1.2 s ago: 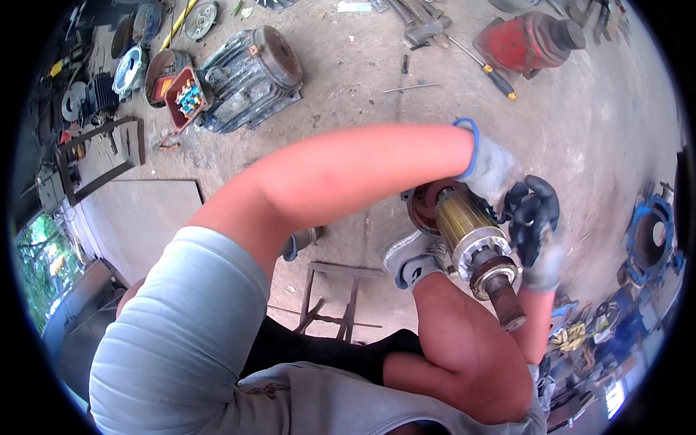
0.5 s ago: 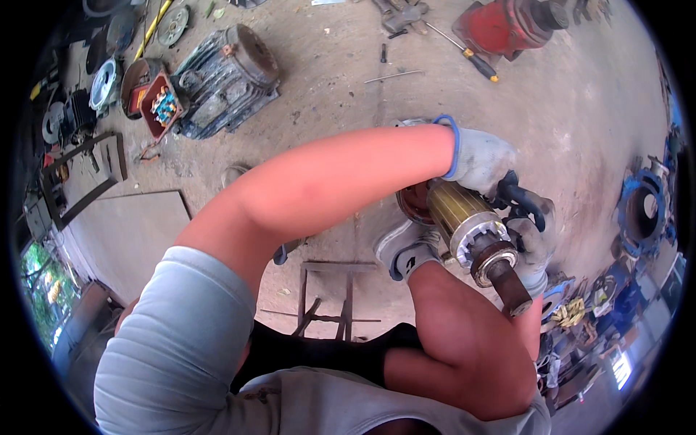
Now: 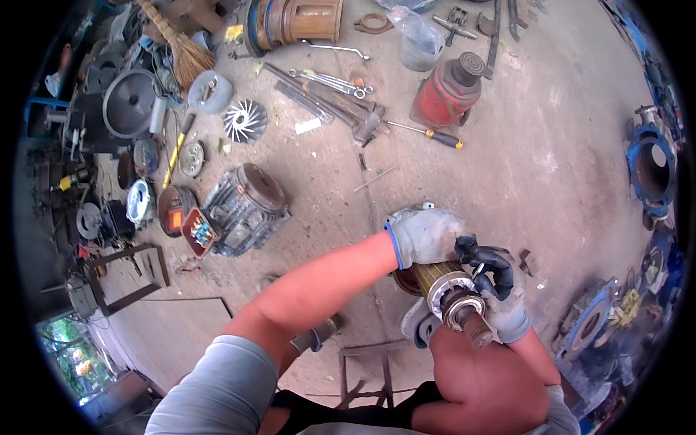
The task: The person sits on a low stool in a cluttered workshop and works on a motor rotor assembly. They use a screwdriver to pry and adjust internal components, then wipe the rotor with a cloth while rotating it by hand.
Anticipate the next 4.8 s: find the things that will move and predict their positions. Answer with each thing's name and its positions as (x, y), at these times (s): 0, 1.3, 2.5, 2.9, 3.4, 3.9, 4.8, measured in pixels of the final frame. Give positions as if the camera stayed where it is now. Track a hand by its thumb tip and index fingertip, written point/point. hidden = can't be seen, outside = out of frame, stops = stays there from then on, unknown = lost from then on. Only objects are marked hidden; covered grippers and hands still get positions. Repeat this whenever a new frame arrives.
white cigarette: (477, 270) hidden (458, 260) (458, 258) (458, 258) (488, 258) (541, 255)
left hand: (456, 254)/(461, 246) (454, 254)/(462, 245) (448, 254)/(461, 247) (454, 252)/(466, 245) (449, 254)/(468, 244) (439, 247)/(455, 240) (441, 241)/(454, 244)
right hand: (479, 284)/(484, 254) (472, 279)/(473, 262) (459, 266)/(458, 241) (461, 264)/(466, 248) (461, 263)/(466, 240) (458, 258)/(465, 245) (515, 260)/(512, 235)

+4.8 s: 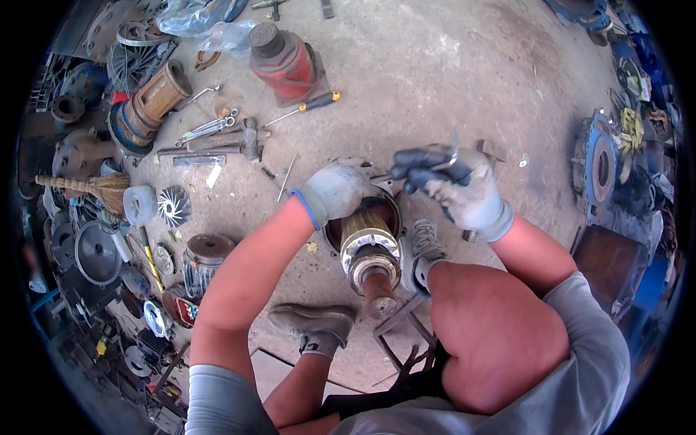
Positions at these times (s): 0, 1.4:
white cigarette: (454, 157) (460, 172)
small dark metal pin: (378, 177) (261, 215)
left hand: (369, 198)/(385, 192) (348, 205)/(351, 188)
right hand: (421, 184)/(402, 159) (473, 198)/(439, 186)

